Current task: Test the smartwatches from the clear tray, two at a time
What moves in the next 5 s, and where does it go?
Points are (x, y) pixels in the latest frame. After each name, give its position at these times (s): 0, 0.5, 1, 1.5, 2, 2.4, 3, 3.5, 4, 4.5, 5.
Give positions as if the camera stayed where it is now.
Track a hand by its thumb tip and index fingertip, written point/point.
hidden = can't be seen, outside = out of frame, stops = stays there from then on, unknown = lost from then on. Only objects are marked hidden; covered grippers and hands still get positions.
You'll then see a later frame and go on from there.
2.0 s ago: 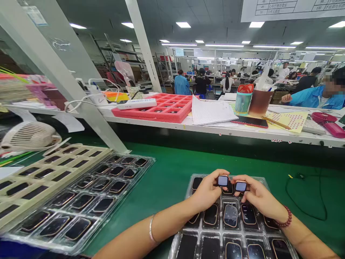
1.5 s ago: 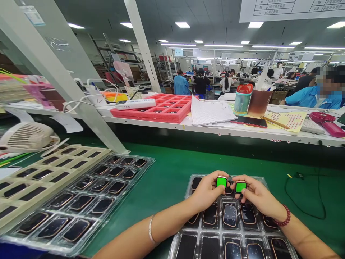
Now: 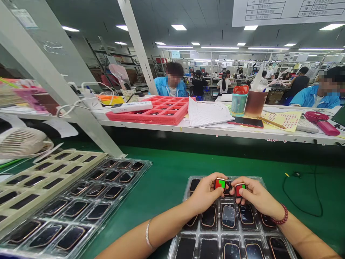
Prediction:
rose-gold smartwatch: (220, 184) (220, 185) (222, 184) (222, 187) (223, 185) (222, 184) (220, 183) (220, 180) (219, 175) (223, 183) (223, 184)
rose-gold smartwatch: (240, 190) (239, 189) (240, 189) (242, 189) (243, 190) (240, 188) (239, 188) (239, 183) (245, 173) (243, 185) (242, 188)
left hand: (225, 191)/(227, 180) (225, 193)/(227, 179) (225, 193)/(228, 175) (229, 188)/(230, 184) (224, 186)/(229, 176) (223, 194)/(229, 177) (224, 193)/(227, 176) (228, 194)/(225, 172) (215, 167)/(227, 179) (228, 193)/(229, 176) (227, 191)/(229, 177)
right hand: (236, 189)/(232, 186) (237, 196)/(231, 185) (236, 196)/(232, 186) (237, 192)/(234, 191) (236, 193)/(235, 191) (238, 198)/(232, 186) (238, 195)/(231, 184) (238, 195)/(233, 174) (249, 168)/(236, 176) (238, 194)/(234, 181) (238, 195)/(233, 185)

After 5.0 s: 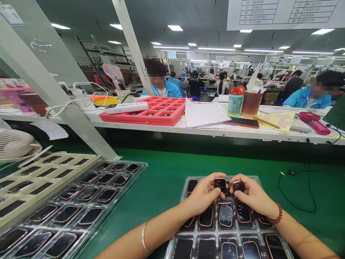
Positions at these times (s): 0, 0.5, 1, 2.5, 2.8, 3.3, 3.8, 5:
rose-gold smartwatch: (220, 184) (220, 185) (220, 186) (220, 185) (211, 227) (203, 191) (214, 179) (208, 191)
rose-gold smartwatch: (238, 187) (238, 187) (238, 188) (238, 191) (237, 190) (231, 236) (239, 237) (256, 197)
left hand: (224, 190)/(226, 177) (223, 195)/(226, 179) (221, 194)/(226, 180) (218, 196)/(224, 178) outside/(224, 217) (206, 213)/(213, 183) (221, 183)/(221, 175) (195, 221)/(209, 190)
right hand: (235, 194)/(230, 185) (236, 193)/(230, 184) (236, 194)/(229, 186) (237, 197)/(229, 187) (235, 192)/(229, 184) (246, 242)/(224, 218) (243, 234)/(223, 217) (263, 217)/(243, 188)

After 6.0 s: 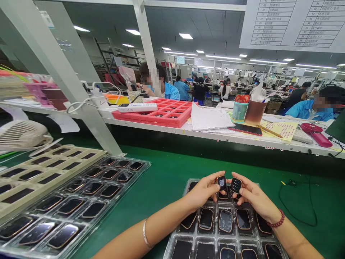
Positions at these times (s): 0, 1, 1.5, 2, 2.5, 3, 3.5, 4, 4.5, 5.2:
rose-gold smartwatch: (222, 183) (223, 188) (223, 187) (214, 196) (201, 228) outside stops
rose-gold smartwatch: (236, 186) (234, 192) (233, 190) (236, 194) outside stops
rose-gold smartwatch: (227, 255) (227, 255) (227, 255) (227, 255) (227, 255) outside (228, 192) (226, 194) (226, 202) (226, 202)
rose-gold smartwatch: (250, 255) (250, 255) (250, 255) (250, 255) (255, 244) (260, 233) (242, 197) (242, 197) (244, 206) (244, 206)
left hand: (223, 187)/(225, 173) (225, 194)/(226, 182) (226, 188)/(227, 180) (219, 196)/(221, 191) outside/(207, 256) outside (230, 199)/(233, 185) (229, 206)/(232, 190) (229, 203)/(234, 200) (229, 211)/(234, 201)
right hand: (238, 189)/(233, 174) (235, 197)/(229, 185) (235, 194)/(230, 181) (235, 196)/(231, 191) (225, 255)/outside outside/(267, 254) (249, 206)/(239, 194) (248, 207)/(239, 192) (245, 207)/(239, 205) (242, 212)/(237, 205)

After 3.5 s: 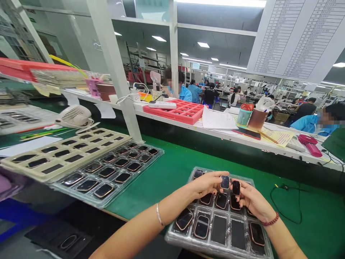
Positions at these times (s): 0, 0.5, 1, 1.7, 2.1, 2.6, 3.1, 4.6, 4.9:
rose-gold smartwatch: (225, 182) (223, 184) (222, 190) stops
rose-gold smartwatch: (236, 187) (236, 187) (237, 194) stops
left hand: (225, 180)/(229, 173) (224, 186)/(228, 177) (224, 184)/(228, 184) (224, 190)/(228, 185) (225, 191)/(229, 186) (228, 187)/(229, 187) (221, 189)/(228, 184) stops
right hand: (239, 187)/(233, 180) (239, 188)/(234, 179) (236, 188)/(232, 188) (234, 191)/(231, 188) (234, 191)/(230, 188) (236, 188)/(231, 189) (233, 193)/(231, 189) stops

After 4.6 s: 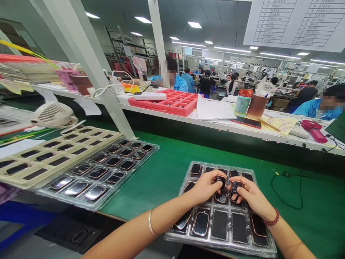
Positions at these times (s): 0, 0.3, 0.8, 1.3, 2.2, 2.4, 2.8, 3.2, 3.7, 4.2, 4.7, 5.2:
right hand: (235, 187)/(230, 181) (234, 188)/(230, 182) (234, 187)/(230, 182) (234, 191)/(229, 180) (234, 196)/(228, 180) (235, 193)/(229, 181) (236, 194)/(229, 180) (234, 192)/(229, 180) (235, 189)/(230, 181) (234, 190)/(230, 182) (237, 184)/(230, 184) (235, 189)/(231, 178)

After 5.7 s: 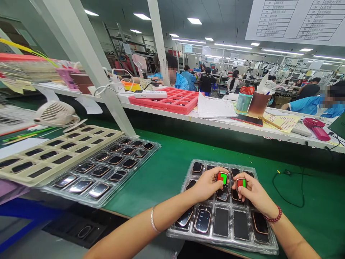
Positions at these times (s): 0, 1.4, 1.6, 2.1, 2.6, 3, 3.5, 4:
rose-gold smartwatch: (222, 178) (223, 178) (223, 177) (223, 178) (221, 177) (222, 175) (219, 167) (223, 178)
rose-gold smartwatch: (241, 184) (243, 183) (242, 183) (241, 183) (239, 183) (237, 179) (246, 172) (242, 182)
left hand: (224, 186)/(229, 173) (223, 185)/(230, 169) (222, 187)/(230, 169) (223, 185)/(229, 170) (224, 183)/(229, 172) (225, 188)/(227, 169) (216, 160)/(225, 172) (225, 184)/(229, 171)
right hand: (236, 186)/(234, 180) (238, 187)/(236, 178) (237, 187)/(236, 176) (237, 187)/(235, 177) (239, 187)/(233, 174) (237, 191)/(235, 170) (249, 169)/(236, 174) (237, 187)/(235, 175)

